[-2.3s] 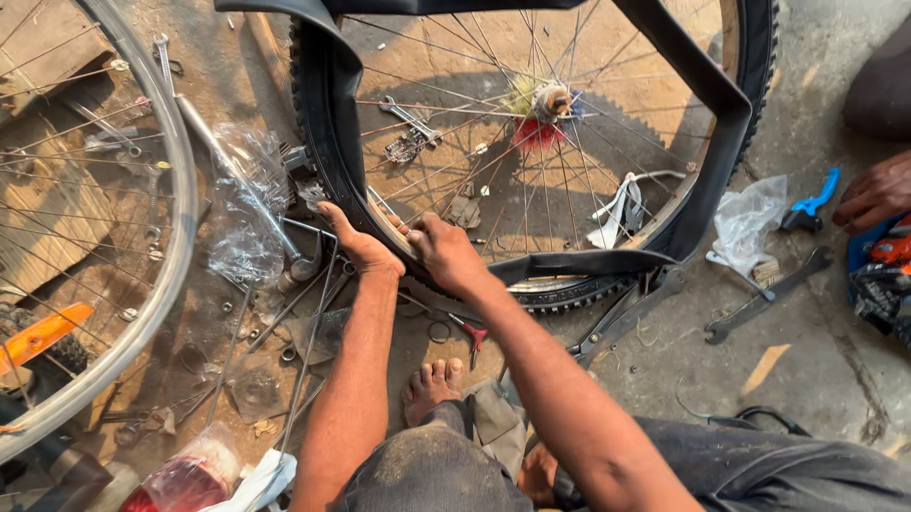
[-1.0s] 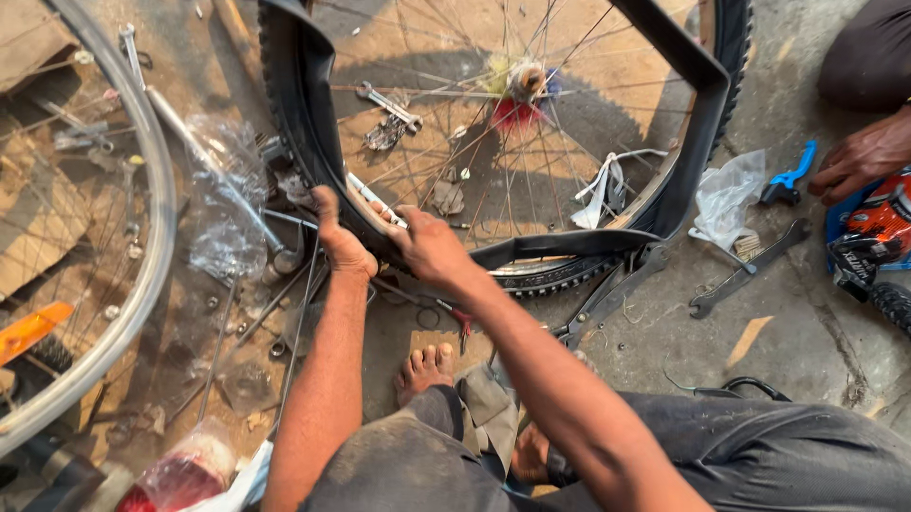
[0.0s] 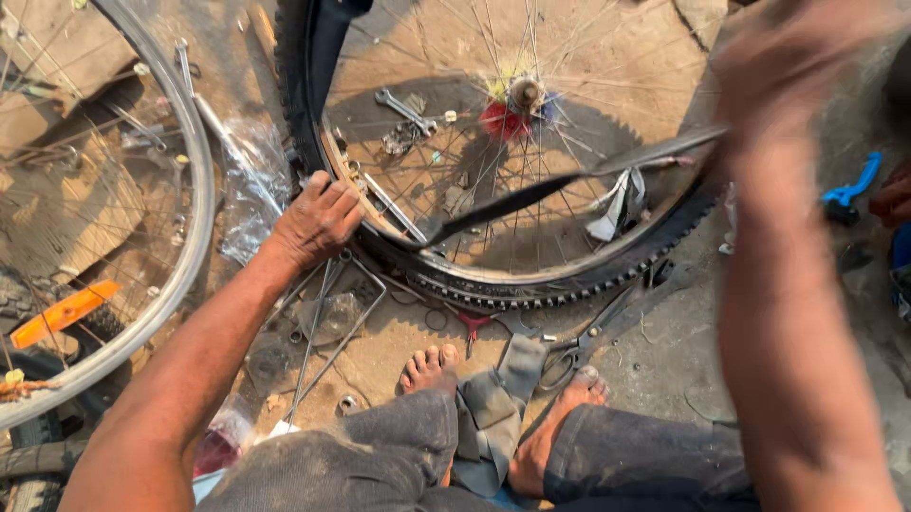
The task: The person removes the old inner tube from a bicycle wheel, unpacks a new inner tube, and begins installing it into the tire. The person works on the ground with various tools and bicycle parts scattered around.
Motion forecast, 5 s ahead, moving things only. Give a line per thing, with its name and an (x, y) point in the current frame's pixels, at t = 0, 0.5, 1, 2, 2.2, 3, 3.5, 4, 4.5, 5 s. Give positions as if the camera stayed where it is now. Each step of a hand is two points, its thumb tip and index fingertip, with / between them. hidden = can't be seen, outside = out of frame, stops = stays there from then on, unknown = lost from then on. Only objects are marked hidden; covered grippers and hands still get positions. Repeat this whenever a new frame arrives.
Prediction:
bicycle wheel with black knobby tire: (524, 94) (539, 81) (534, 67) (530, 64) (533, 63) (529, 97) (529, 96) (533, 75) (550, 44) (532, 49)
black rubber inner tube: (626, 159) (662, 171) (695, 148) (715, 144) (716, 148) (693, 152) (690, 136) (689, 128) (700, 118) (676, 117)
left hand: (355, 214)/(359, 207) (382, 251)/(407, 219) (370, 240)/(390, 209) (396, 249)/(422, 217) (404, 243)/(418, 223) (401, 263)/(413, 253) (409, 257)/(410, 255) (420, 293)/(446, 222) (417, 234)/(426, 216) (363, 249)/(402, 201)

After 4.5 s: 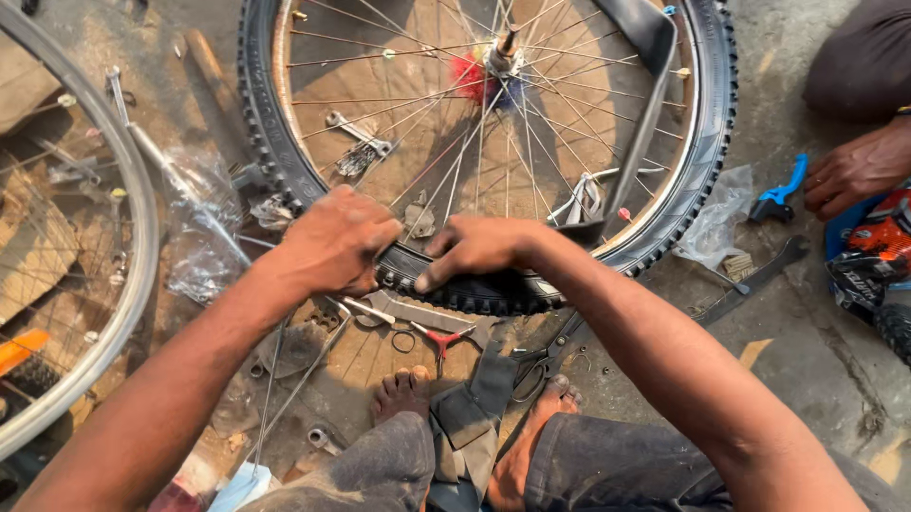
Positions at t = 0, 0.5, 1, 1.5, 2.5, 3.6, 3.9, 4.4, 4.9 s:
bicycle wheel with black knobby tire: (497, 64) (481, 69) (486, 65) (473, 66) (466, 73) (467, 76) (464, 97) (466, 101) (455, 85)
black rubber inner tube: (643, 131) (622, 131) (627, 126) (614, 117) (565, 114) (584, 119) (579, 143) (580, 132) (572, 158)
left hand: (377, 257)/(385, 238) (323, 275)/(360, 224) (379, 282)/(396, 247) (336, 267)/(352, 238) (352, 298)/(371, 265) (347, 277)/(359, 258) (359, 277)/(369, 262) (422, 318)/(415, 287) (379, 317)/(389, 246)
right hand: (428, 283)/(438, 283) (440, 281)/(440, 264) (444, 287)/(448, 274) (447, 278)/(433, 261) (408, 303)/(409, 284) (456, 315)/(469, 299) (436, 324)/(433, 297) (438, 312)/(432, 292) (462, 254)/(433, 238)

